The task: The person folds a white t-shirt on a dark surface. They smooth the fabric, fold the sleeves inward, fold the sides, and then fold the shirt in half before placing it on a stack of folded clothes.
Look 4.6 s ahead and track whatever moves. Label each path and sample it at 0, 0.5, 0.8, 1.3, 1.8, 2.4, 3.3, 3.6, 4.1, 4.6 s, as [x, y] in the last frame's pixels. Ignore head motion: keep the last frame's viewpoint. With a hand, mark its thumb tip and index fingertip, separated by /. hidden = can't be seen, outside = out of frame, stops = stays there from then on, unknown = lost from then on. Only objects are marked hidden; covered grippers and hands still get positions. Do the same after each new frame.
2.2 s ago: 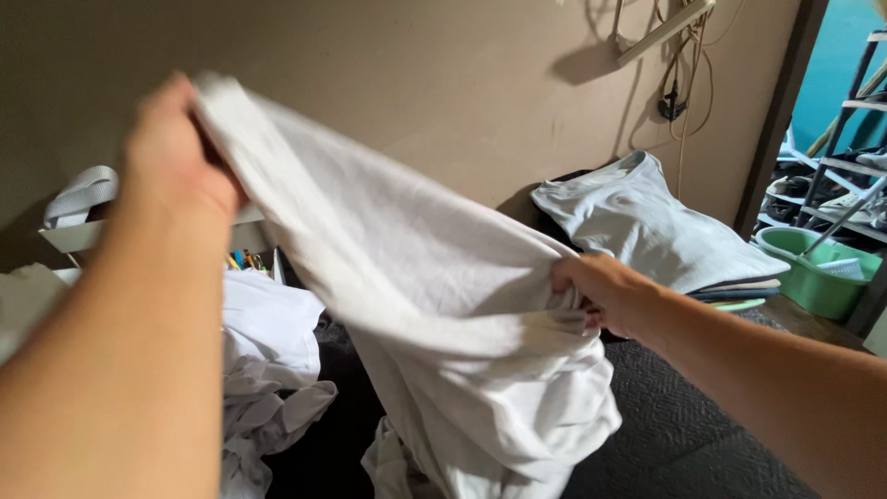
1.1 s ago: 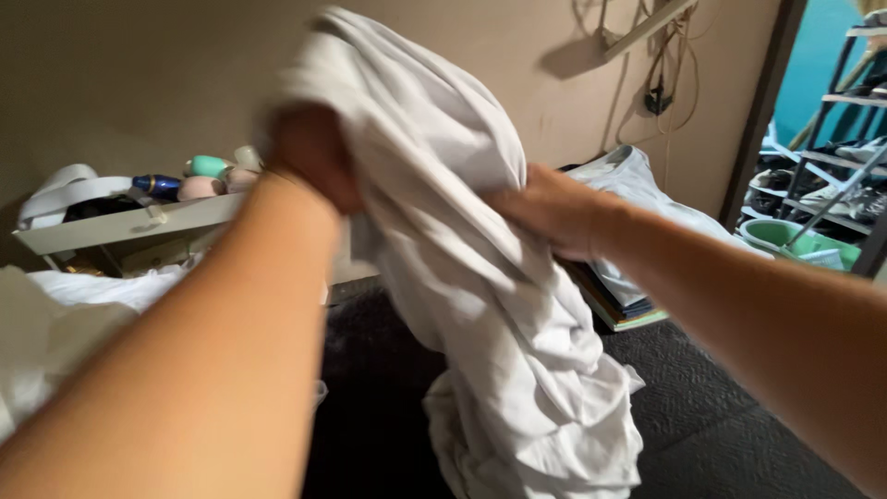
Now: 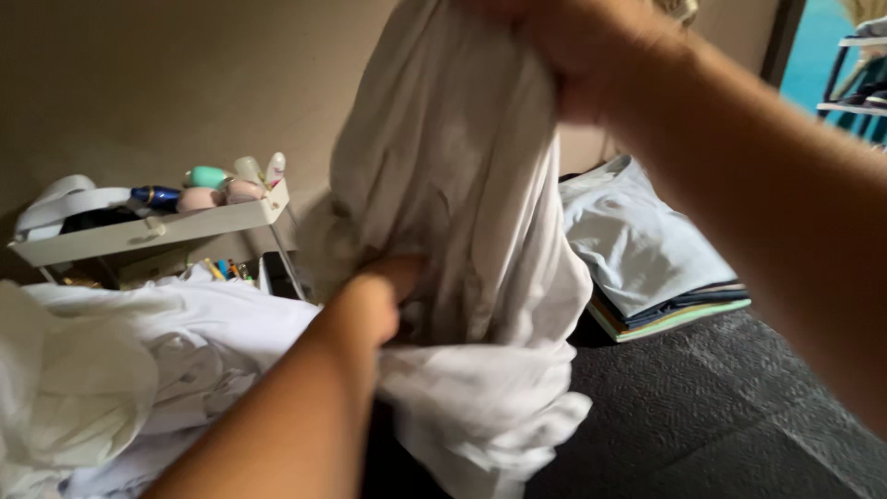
white printed t-shirt: [464, 256] [444, 267] [450, 296] [499, 346] [454, 293] [485, 345] [468, 336] [486, 313] [491, 347] [474, 329]
left hand: [420, 250]/[420, 266] [265, 176]/[293, 178] [312, 152]/[340, 142] [467, 183]/[480, 191] [449, 222]/[469, 235] [457, 308]/[464, 332] [404, 163]/[441, 177] [295, 169]/[343, 164] [417, 242]/[442, 250] [444, 113]/[512, 160]
right hand: outside/[446, 19] [569, 50]/[559, 68] [553, 112]/[562, 135] [488, 279]/[469, 272] [440, 99]/[401, 126] [528, 231]/[506, 250] [516, 232]/[520, 254] [605, 140]/[605, 158] [595, 169]/[595, 148] [480, 344]/[480, 336]

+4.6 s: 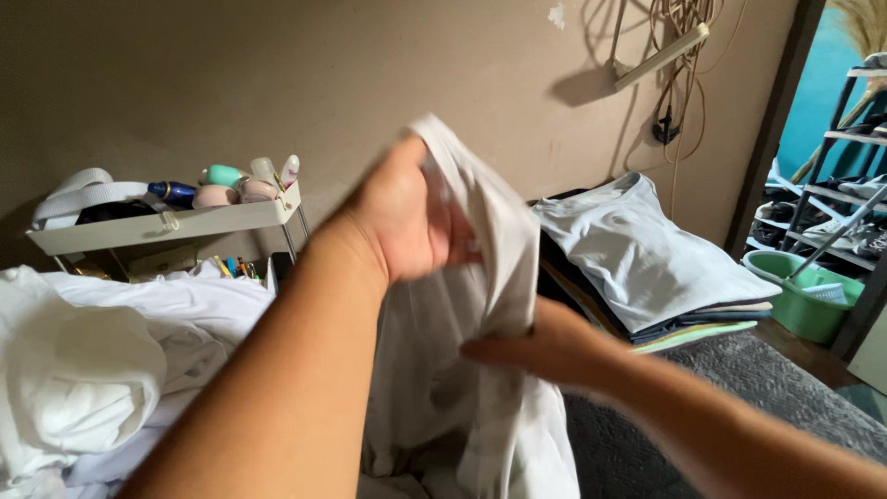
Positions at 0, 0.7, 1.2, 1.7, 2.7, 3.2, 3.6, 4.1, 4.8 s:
white printed t-shirt: [464, 340] [497, 336] [454, 292] [446, 299] [472, 287] [440, 319] [434, 345] [460, 364] [452, 297]
left hand: [438, 126]/[504, 173] [400, 173]/[480, 192] [315, 90]/[405, 80] [304, 117]/[377, 127] [441, 398]/[442, 393] [336, 190]/[372, 193] [399, 167]/[409, 173] [493, 244]/[460, 215] [270, 101]/[280, 96]
right hand: [471, 354]/[470, 346] [524, 187]/[502, 206] [521, 320]/[527, 332] [573, 184]/[539, 192] [464, 327]/[463, 325] [620, 149]/[595, 159] [622, 152]/[628, 141] [480, 261]/[462, 280] [636, 74]/[618, 85]

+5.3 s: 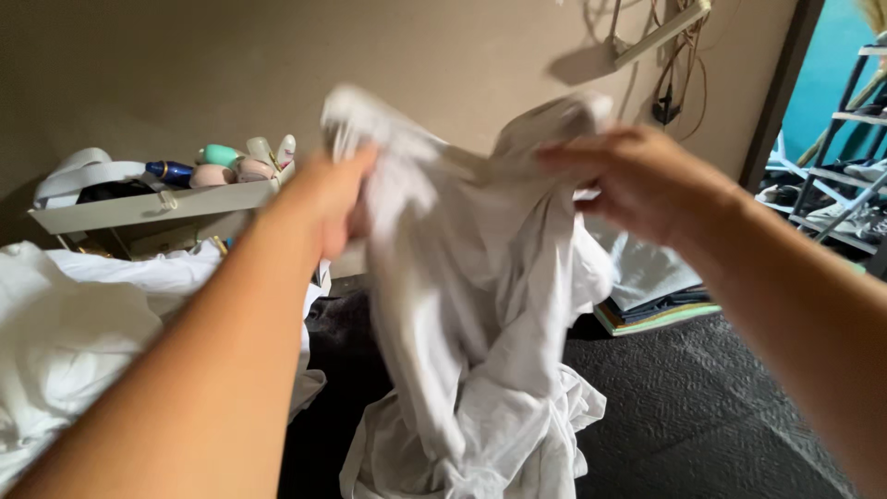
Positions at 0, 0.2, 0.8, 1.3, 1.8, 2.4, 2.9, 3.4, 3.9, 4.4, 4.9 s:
white printed t-shirt: [471, 305] [472, 291] [497, 277] [504, 307] [478, 314] [479, 329] [500, 323] [490, 336] [490, 317] [496, 337] [522, 359]
left hand: [378, 143]/[385, 162] outside/[449, 1] [520, 289]/[466, 241] [502, 318]/[497, 312] [450, 155]/[476, 165] [435, 206]/[455, 222] [487, 199]/[490, 192] [379, 311]/[358, 299] [390, 174]/[391, 162] [426, 214]/[423, 210] [523, 231]/[511, 248]
right hand: [545, 148]/[551, 148] [462, 228]/[480, 221] [550, 42]/[518, 61] [531, 96]/[509, 112] [517, 326]/[513, 315] [575, 174]/[530, 221] [548, 206]/[535, 204] [620, 168]/[601, 174] [563, 184]/[563, 162] [571, 181]/[564, 176] [501, 157]/[483, 141]

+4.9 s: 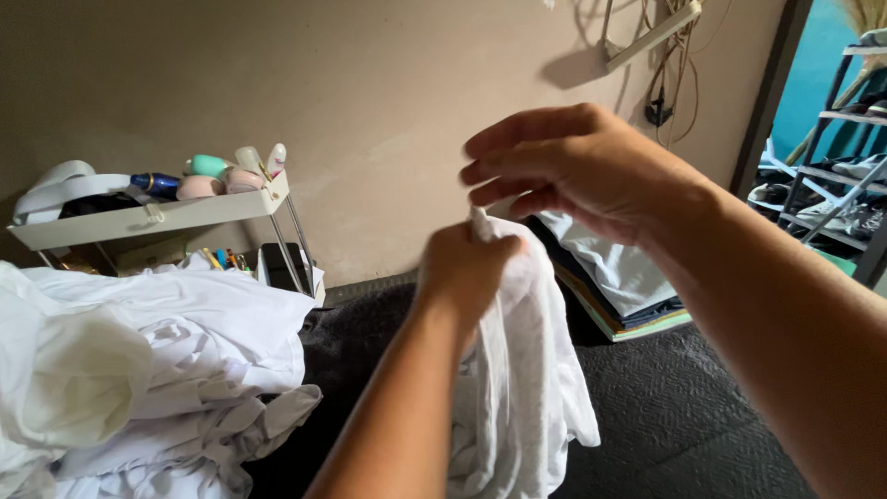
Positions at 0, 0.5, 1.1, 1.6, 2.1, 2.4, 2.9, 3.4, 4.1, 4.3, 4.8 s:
white printed t-shirt: [520, 367] [477, 340] [498, 367] [496, 328] [463, 278] [462, 276] [466, 312] [453, 334] [520, 313] [538, 291] [463, 274]
left hand: [517, 240]/[506, 256] [410, 142]/[425, 154] [482, 206]/[456, 180] [378, 331]/[381, 311] [225, 264]/[256, 277] [254, 263]/[217, 257] [157, 342]/[189, 342] [245, 134]/[242, 134] [486, 331]/[482, 295] [408, 394]/[398, 381] [311, 269]/[255, 189]
right hand: [492, 169]/[475, 153] [520, 245]/[510, 249] [506, 211]/[493, 208] [614, 102]/[596, 113] outside/[676, 1] [715, 32]/[694, 35] [729, 104]/[716, 89] [681, 116]/[665, 114] [569, 94]/[545, 110] outside [826, 22]/[785, 14]

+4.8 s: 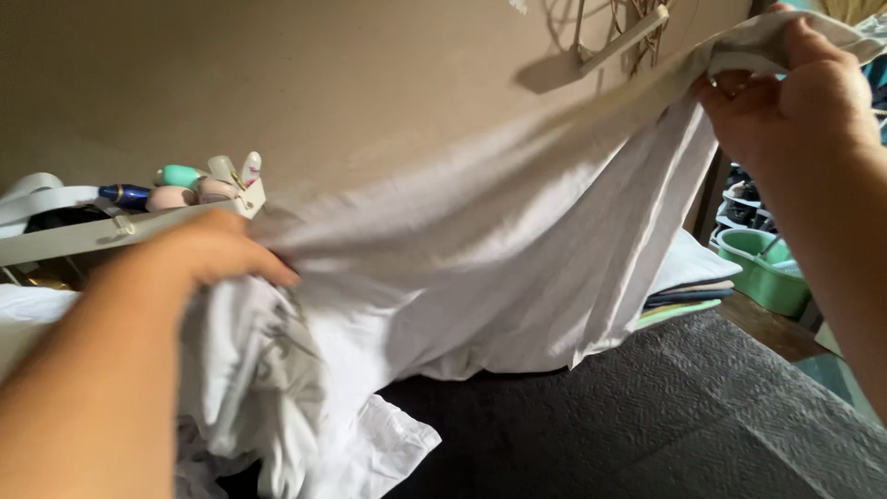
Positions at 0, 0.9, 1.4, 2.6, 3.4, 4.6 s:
white printed t-shirt: [443, 284] [445, 339] [456, 298] [473, 403] [456, 424] [412, 443]
left hand: [287, 282]/[231, 200] [439, 212]/[466, 188] [271, 222]/[278, 232] outside [353, 481]/[339, 494] outside
right hand: [807, 23]/[765, 15] [458, 350]/[432, 284] [572, 223]/[595, 164] outside/[512, 480] outside outside

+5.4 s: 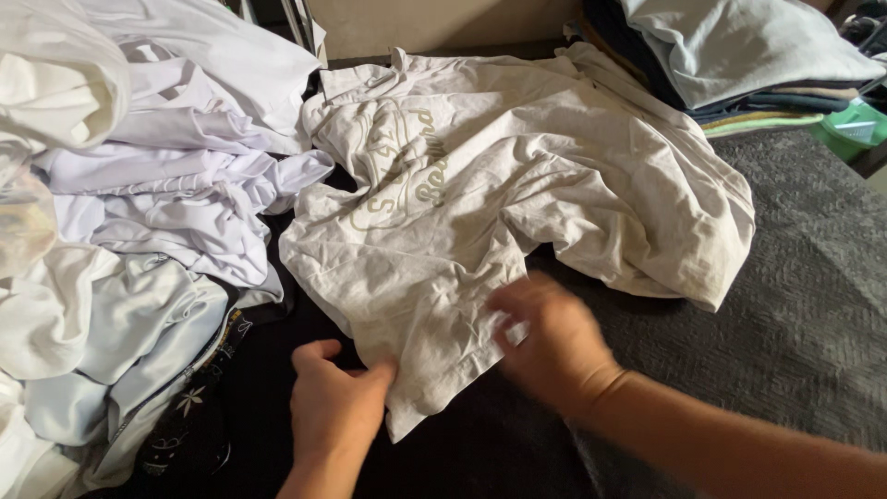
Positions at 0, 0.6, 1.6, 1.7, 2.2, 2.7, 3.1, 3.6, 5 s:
white printed t-shirt: [499, 201] [504, 213] [477, 238] [483, 237] [464, 246] [455, 238] [468, 220] [488, 226] [576, 223]
left hand: [393, 357]/[329, 351] [359, 348]/[339, 338] [267, 276]/[253, 289] [255, 279]/[242, 293] [260, 291]/[261, 319] [236, 294]/[231, 294] [361, 320]/[310, 281] [416, 307]/[374, 267] [708, 366]/[663, 316]
right hand: [491, 320]/[479, 305] [544, 313]/[539, 302] [543, 279]/[554, 291] [553, 280]/[576, 304] [350, 214]/[399, 241] [368, 189]/[369, 208] [412, 283]/[398, 230] [515, 255]/[520, 229] [803, 249]/[809, 281]

